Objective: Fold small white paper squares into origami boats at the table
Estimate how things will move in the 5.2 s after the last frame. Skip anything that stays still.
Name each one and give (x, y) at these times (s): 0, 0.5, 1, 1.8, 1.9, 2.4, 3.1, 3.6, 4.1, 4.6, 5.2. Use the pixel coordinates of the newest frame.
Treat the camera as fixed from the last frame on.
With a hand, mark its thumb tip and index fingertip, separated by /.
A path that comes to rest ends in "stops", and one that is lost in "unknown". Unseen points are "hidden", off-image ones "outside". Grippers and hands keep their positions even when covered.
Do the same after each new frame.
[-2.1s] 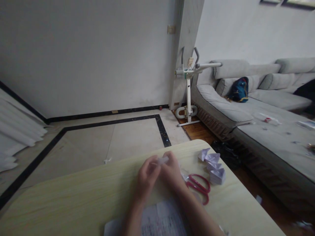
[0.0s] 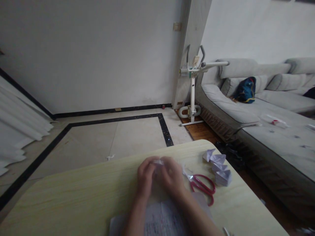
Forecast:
left hand: (155, 164)/(157, 159) (157, 163)/(160, 159) (158, 159)/(157, 155) (155, 160)/(155, 156) (155, 160)/(156, 156) (158, 160)/(156, 155) (156, 160)/(156, 156) (161, 161)/(159, 158) (160, 160)/(161, 159) stops
right hand: (163, 168)/(159, 163) (165, 161)/(161, 160) (162, 162)/(164, 155) (160, 164)/(160, 156) (161, 164)/(161, 157) (163, 161)/(161, 155) (166, 164)/(161, 159) (165, 161)/(164, 154) stops

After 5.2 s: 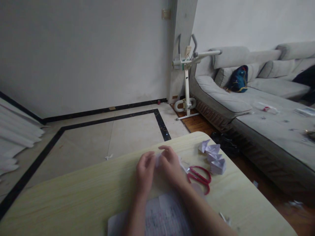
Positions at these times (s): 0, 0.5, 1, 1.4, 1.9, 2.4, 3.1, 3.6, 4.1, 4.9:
left hand: (154, 156)/(153, 153) (154, 156)/(153, 153) (154, 155)/(155, 156) (150, 155)/(152, 157) (154, 157)/(155, 159) (152, 158)/(153, 162) (152, 155)/(155, 157) (154, 156)/(157, 156) (155, 156)/(156, 158) (157, 160)/(158, 164)
right hand: (163, 157)/(159, 149) (160, 154)/(158, 157) (160, 152)/(158, 155) (157, 155)/(158, 158) (158, 154)/(159, 158) (156, 158)/(158, 161) (160, 157)/(158, 154) (159, 155)/(158, 158) (160, 151)/(160, 155) (159, 155)/(159, 161)

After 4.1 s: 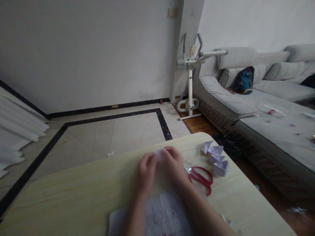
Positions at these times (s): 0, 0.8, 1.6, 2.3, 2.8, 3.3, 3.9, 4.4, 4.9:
small folded white paper: (159, 155) (158, 154) (160, 159) (161, 164) (161, 164) (162, 161) (162, 162) (162, 159) (158, 155)
left hand: (157, 154)/(158, 156) (159, 158)/(160, 162) (158, 156)/(158, 163) (158, 158)/(158, 166) (158, 159)/(158, 165) (157, 159)/(158, 164) (158, 159)/(158, 167) (158, 157)/(158, 165) (156, 157)/(156, 164)
right hand: (163, 150)/(162, 153) (161, 153)/(161, 159) (160, 154)/(162, 163) (162, 156)/(165, 163) (161, 156)/(164, 162) (162, 156)/(163, 162) (162, 154)/(164, 159) (163, 152)/(163, 158) (163, 155)/(165, 160)

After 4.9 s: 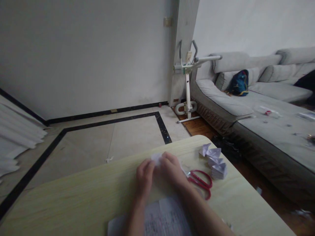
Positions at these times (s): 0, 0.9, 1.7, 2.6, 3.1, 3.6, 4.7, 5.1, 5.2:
left hand: (154, 161)/(154, 168) (155, 161)/(155, 168) (157, 163)/(157, 169) (155, 159)/(156, 164) (155, 160)/(155, 166) (154, 158)/(153, 161) (149, 158)/(151, 157) (149, 158)/(151, 153) (151, 158)/(152, 153)
right hand: (161, 159)/(163, 165) (159, 158)/(160, 164) (161, 159)/(162, 163) (160, 155)/(161, 162) (160, 156)/(159, 161) (158, 159)/(157, 154) (153, 166)/(154, 151) (155, 161)/(154, 152) (156, 160)/(154, 152)

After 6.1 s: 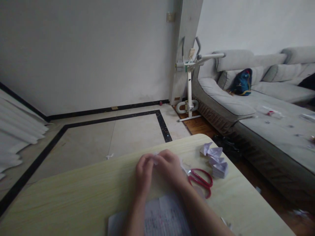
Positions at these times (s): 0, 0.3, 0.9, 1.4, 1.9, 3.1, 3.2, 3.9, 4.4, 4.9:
small folded white paper: (155, 159) (157, 156) (155, 160) (155, 156) (155, 159) (158, 154) (158, 154) (160, 155) stops
right hand: (157, 157)/(157, 160) (158, 156)/(158, 153) (158, 155)/(159, 158) (157, 155)/(156, 155) (157, 155)/(156, 157) (163, 151)/(162, 154) (163, 151)/(163, 154) (160, 153)/(157, 155) stops

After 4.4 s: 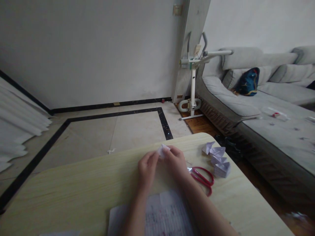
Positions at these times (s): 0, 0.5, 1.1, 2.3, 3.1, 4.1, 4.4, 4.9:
left hand: (158, 153)/(160, 154) (158, 152)/(160, 153) (157, 152)/(159, 156) (155, 153)/(153, 147) (158, 154)/(157, 146) (161, 156)/(161, 147) (161, 155)/(160, 149) (158, 152)/(158, 151)

